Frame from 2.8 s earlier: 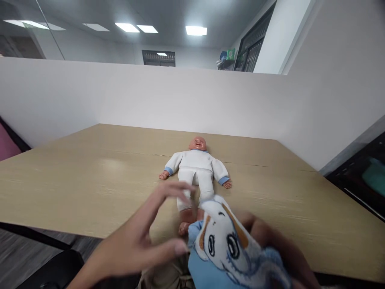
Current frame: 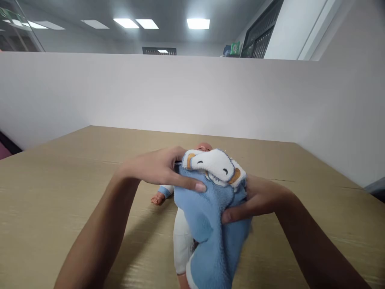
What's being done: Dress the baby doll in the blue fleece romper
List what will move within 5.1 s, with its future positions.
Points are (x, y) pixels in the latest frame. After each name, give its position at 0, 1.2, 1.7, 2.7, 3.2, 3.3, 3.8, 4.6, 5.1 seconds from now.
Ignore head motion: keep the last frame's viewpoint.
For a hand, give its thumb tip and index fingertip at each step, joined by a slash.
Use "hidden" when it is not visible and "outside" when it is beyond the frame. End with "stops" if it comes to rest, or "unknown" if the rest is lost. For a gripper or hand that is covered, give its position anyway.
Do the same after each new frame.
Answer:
blue fleece romper: (213, 207) (201, 201) (202, 199) (217, 208) (219, 202) (219, 202) outside (198, 258) outside
left hand: (202, 189)/(199, 181) (212, 172)/(217, 164) (211, 157)/(213, 159) (180, 216)/(197, 200) (192, 217)/(196, 201) (197, 226)/(206, 202) (196, 280)/(195, 260) (181, 246)/(182, 229) (174, 281)/(178, 260)

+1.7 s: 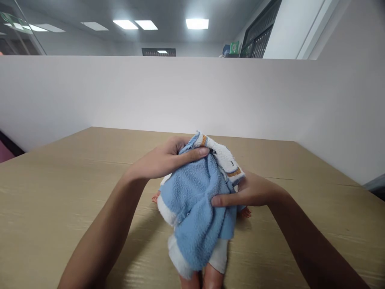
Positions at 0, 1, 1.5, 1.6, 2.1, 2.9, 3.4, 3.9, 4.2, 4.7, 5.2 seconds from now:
blue fleece romper: (202, 197) (217, 205) (218, 200) (218, 199) (213, 288) (199, 254) (197, 285) (198, 270) (198, 256) (203, 252) (209, 250)
left hand: (210, 157)/(212, 158) (180, 213)/(197, 198) (192, 214)/(196, 199) (197, 221)/(206, 200) (197, 274)/(196, 256) (182, 243)/(183, 227) (176, 276)/(180, 256) (175, 248)/(172, 230) (174, 234)/(177, 216) (174, 250)/(179, 211) (209, 219)/(210, 215)
right hand: (214, 200)/(201, 168) (223, 210)/(200, 181) (226, 219)/(201, 184) (215, 212)/(199, 179) (212, 271)/(203, 256) (198, 242)/(197, 237) (197, 269)/(189, 240) (198, 262)/(194, 238) (196, 260)/(197, 238) (212, 220)/(208, 216) (222, 227)/(217, 227)

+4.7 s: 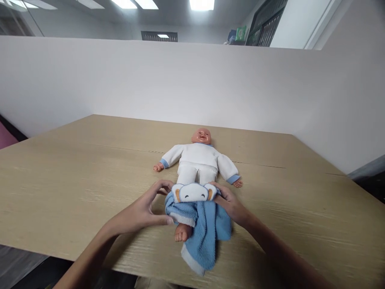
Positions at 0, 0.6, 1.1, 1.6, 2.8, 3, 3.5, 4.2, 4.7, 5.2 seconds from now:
blue fleece romper: (199, 218) (204, 216) (205, 213) (205, 215) (206, 208) (206, 206) (207, 205) (210, 229) (208, 229) (205, 213)
left hand: (175, 215)/(179, 187) (204, 191)/(206, 190) (203, 204)/(211, 200) (195, 209)/(207, 207) (189, 221)/(209, 213) (195, 214)/(207, 209) (199, 219)/(214, 211) (203, 232)/(208, 202) (199, 231)/(207, 204) (200, 215)/(208, 199)
right hand: (207, 195)/(204, 193) (216, 200)/(212, 201) (224, 222)/(217, 217) (221, 220)/(211, 215) (223, 204)/(213, 208) (241, 227)/(214, 218) (220, 203)/(216, 200) (219, 242)/(225, 231) (219, 237)/(217, 224) (219, 223)/(223, 206)

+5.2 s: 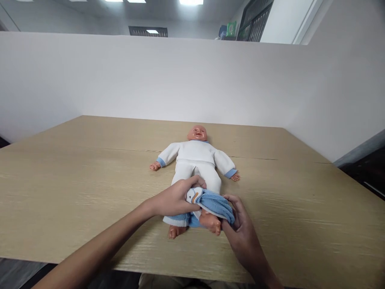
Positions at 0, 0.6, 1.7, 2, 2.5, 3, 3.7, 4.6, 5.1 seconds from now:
baby doll: (196, 162) (196, 162) (196, 162) (196, 162) (196, 162) (196, 162) (192, 170) stops
blue fleece romper: (205, 207) (201, 199) (194, 185) (193, 189) (195, 195) (195, 187) (196, 197) (197, 192) (194, 194)
left hand: (199, 209)/(206, 193) (190, 188)/(186, 184) (185, 151)/(186, 155) (182, 162)/(178, 165) (177, 163)/(182, 165) (180, 155)/(178, 162) (176, 162)/(181, 161) (178, 168)/(184, 164) (178, 166)/(183, 163)
right hand: (218, 215)/(221, 199) (217, 176)/(217, 180) (216, 155)/(215, 158) (214, 165)/(214, 172) (216, 167)/(214, 170) (214, 159)/(214, 163) (214, 165)/(211, 165) unknown

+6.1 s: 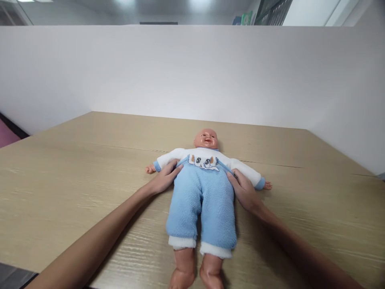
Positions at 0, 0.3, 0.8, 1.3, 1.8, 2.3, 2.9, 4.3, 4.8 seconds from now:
left hand: (184, 165)/(183, 170) (183, 162)/(184, 163) (184, 159)/(185, 159) (182, 159)/(182, 164) (179, 157)/(180, 157) (179, 161)/(180, 159) (180, 170)/(182, 163) (183, 148)/(181, 150) unknown
right hand: (226, 172)/(230, 181) (229, 170)/(224, 168) (232, 166)/(227, 165) (232, 167)/(231, 172) (225, 149)/(225, 156) (176, 158)/(172, 158) (190, 150)/(183, 145) (201, 148)/(204, 150) (205, 147)/(207, 149)

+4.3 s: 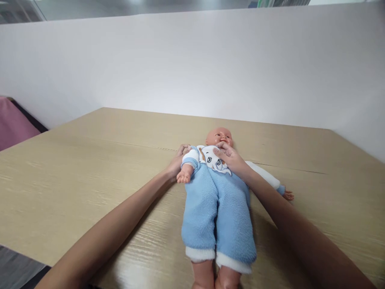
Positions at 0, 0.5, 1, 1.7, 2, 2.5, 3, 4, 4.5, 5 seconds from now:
right hand: (213, 149)/(216, 151) (218, 148)/(219, 150) (220, 148)/(220, 150) (221, 153)/(224, 153) (244, 170)/(250, 162) (275, 197)/(276, 184) (262, 163)/(265, 157) unknown

